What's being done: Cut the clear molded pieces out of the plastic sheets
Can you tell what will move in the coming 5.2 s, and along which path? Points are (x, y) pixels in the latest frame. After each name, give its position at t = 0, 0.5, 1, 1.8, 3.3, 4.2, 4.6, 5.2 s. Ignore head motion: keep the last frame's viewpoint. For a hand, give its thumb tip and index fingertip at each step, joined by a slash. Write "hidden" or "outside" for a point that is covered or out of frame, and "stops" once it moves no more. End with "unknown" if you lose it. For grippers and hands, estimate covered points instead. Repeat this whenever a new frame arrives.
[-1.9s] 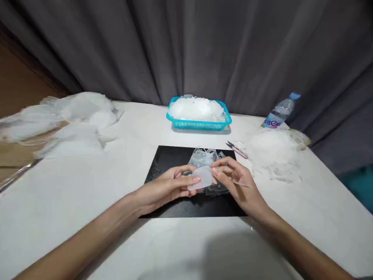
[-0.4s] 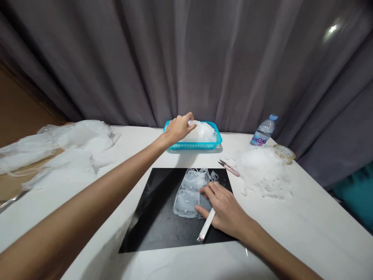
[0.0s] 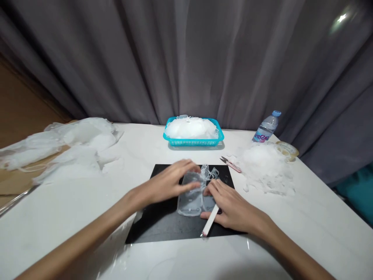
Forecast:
white craft knife: (210, 220) (233, 216) (223, 204) (219, 216) (220, 209) (225, 214) (220, 209) (223, 217)
clear molded plastic sheet: (198, 194) (203, 204) stops
left hand: (200, 183)/(201, 175) (195, 207)/(199, 194) (197, 215)/(198, 196) stops
right hand: (202, 216)/(205, 200) (210, 194)/(206, 205) (199, 204)/(198, 203) (197, 210)/(193, 212) (198, 208)/(198, 209) stops

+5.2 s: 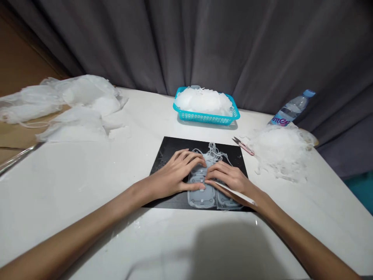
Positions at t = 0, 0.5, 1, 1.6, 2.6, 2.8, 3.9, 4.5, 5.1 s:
white craft knife: (233, 192) (232, 187) (233, 202) (258, 151) (219, 192) (217, 190) (219, 187) (228, 189) (216, 194)
clear molded plastic sheet: (214, 180) (214, 180) (214, 180) (215, 180) (205, 183) (205, 184) (205, 186) (206, 182) (205, 183)
clear molded plastic piece: hidden hidden hidden (227, 143) (204, 157) (200, 159) (197, 162) stops
left hand: (206, 188)/(207, 169) (205, 189)/(205, 169) (205, 188)/(206, 168) (203, 186)/(206, 148) (207, 159)/(201, 159) (209, 167)/(200, 161) (209, 164)/(198, 164) (209, 166)/(200, 164) (210, 169)/(197, 167)
right hand: (209, 182)/(206, 183) (208, 182)/(206, 182) (206, 179)/(204, 177) (238, 135)/(233, 138) (211, 171)/(216, 177) (204, 174)/(213, 175) (215, 170)/(218, 175) (210, 174)/(211, 174) (213, 173)/(215, 176)

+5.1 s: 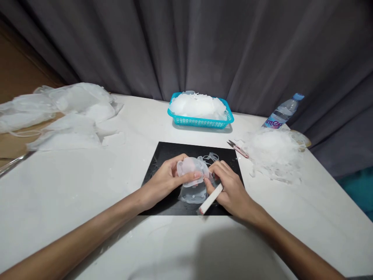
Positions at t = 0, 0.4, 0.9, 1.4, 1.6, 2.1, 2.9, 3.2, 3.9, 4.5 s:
white craft knife: (210, 199) (217, 185) (228, 194) (230, 191) (230, 189) (231, 186) (219, 186) (218, 183) (212, 209) (235, 189)
clear molded plastic sheet: (199, 188) (208, 179) (206, 182) (207, 184) (207, 184) (207, 181) (199, 169) (191, 163) (190, 163) (189, 166)
clear molded plastic piece: (192, 170) (189, 173) (191, 175) (194, 176) (194, 176) (198, 181) (184, 151) (174, 148) stops
left hand: (203, 174)/(191, 172) (198, 178)/(194, 174) (199, 177)/(197, 176) (202, 180)/(201, 179) (202, 180)/(201, 179) (207, 182)/(203, 188) (197, 161)/(191, 155) (182, 153)/(166, 141) (198, 178)/(198, 183) (199, 183)/(204, 167)
right hand: (208, 178)/(209, 181) (217, 173)/(216, 177) (207, 181)/(205, 183) (208, 178)/(208, 185) (208, 177)/(208, 185) (210, 173)/(212, 183) (214, 170)/(209, 157) (214, 173)/(211, 167) (205, 184)/(203, 185) (210, 182)/(206, 185)

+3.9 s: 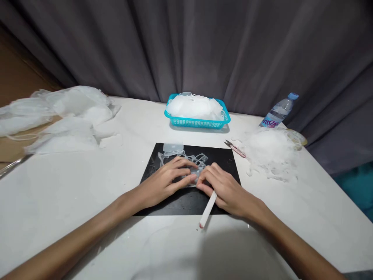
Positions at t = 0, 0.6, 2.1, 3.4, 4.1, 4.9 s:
white craft knife: (208, 209) (231, 189) (230, 193) (229, 202) (230, 225) (231, 175)
clear molded plastic piece: hidden (197, 173) (197, 173) (197, 173) (197, 173) (198, 164)
left hand: (195, 179)/(195, 183) (196, 184)/(201, 168) (194, 212)/(202, 191) (192, 198)/(198, 196) (191, 200)/(197, 197) (191, 200)/(194, 199)
right hand: (201, 184)/(199, 185) (206, 183)/(203, 185) (207, 191)/(204, 192) (205, 193)/(203, 194) (207, 192)/(199, 185) (211, 159)/(205, 160)

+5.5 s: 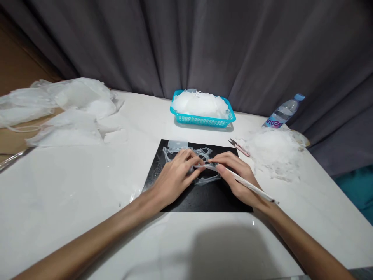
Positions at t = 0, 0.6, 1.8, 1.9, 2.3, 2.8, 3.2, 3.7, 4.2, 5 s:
white craft knife: (246, 184) (228, 223) (205, 210) (207, 208) (209, 206) (216, 199) (219, 200) (209, 195) (225, 190) (211, 201)
clear molded plastic sheet: (194, 165) (191, 172) (192, 190) (192, 188) (192, 189) (196, 189) (196, 191) (196, 186) (204, 180) (200, 182)
clear molded plastic piece: (208, 166) (202, 169) (205, 166) (203, 165) (193, 163) (195, 172) (196, 173) (197, 164) stops
left hand: (204, 169)/(204, 166) (206, 170)/(195, 178) (206, 169)/(198, 175) (204, 164)/(197, 170) (194, 156)/(196, 158) (205, 171)/(196, 175) (205, 167)/(205, 169) (207, 171)/(200, 163) (199, 164)/(195, 161) (205, 171)/(199, 163)
right hand: (219, 168)/(209, 163) (213, 185)/(203, 176) (199, 182)/(201, 190) (201, 182)/(203, 192) (203, 187)/(207, 193) (210, 172)/(205, 170) (211, 173)/(208, 166) (205, 176)/(211, 177) (217, 168)/(213, 162) (206, 175)/(206, 174)

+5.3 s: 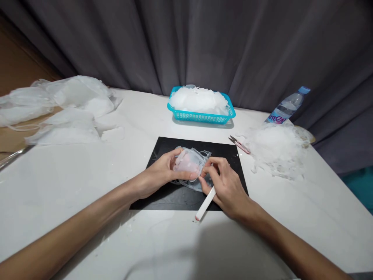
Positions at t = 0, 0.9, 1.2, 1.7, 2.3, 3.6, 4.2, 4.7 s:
white craft knife: (206, 203) (215, 195) (217, 197) (231, 167) (224, 217) (217, 212) (240, 185) (234, 186)
clear molded plastic sheet: (197, 178) (205, 171) (207, 171) (213, 171) (216, 164) (205, 171) (200, 162) (199, 164)
clear molded plastic piece: (189, 163) (190, 171) (188, 172) (180, 202) (198, 183) hidden hidden hidden
left hand: (201, 175)/(194, 163) (199, 175)/(197, 173) (199, 177)/(195, 173) (194, 213)/(185, 211) (199, 185)/(208, 186) (204, 124)/(206, 121) (193, 171)/(197, 151) (195, 198)/(202, 187)
right hand: (204, 176)/(201, 176) (205, 177)/(203, 166) (205, 178)/(202, 180) (227, 152)/(227, 156) (204, 193)/(204, 183) (201, 190)/(202, 191) (210, 177)/(212, 182) (208, 182)/(205, 184)

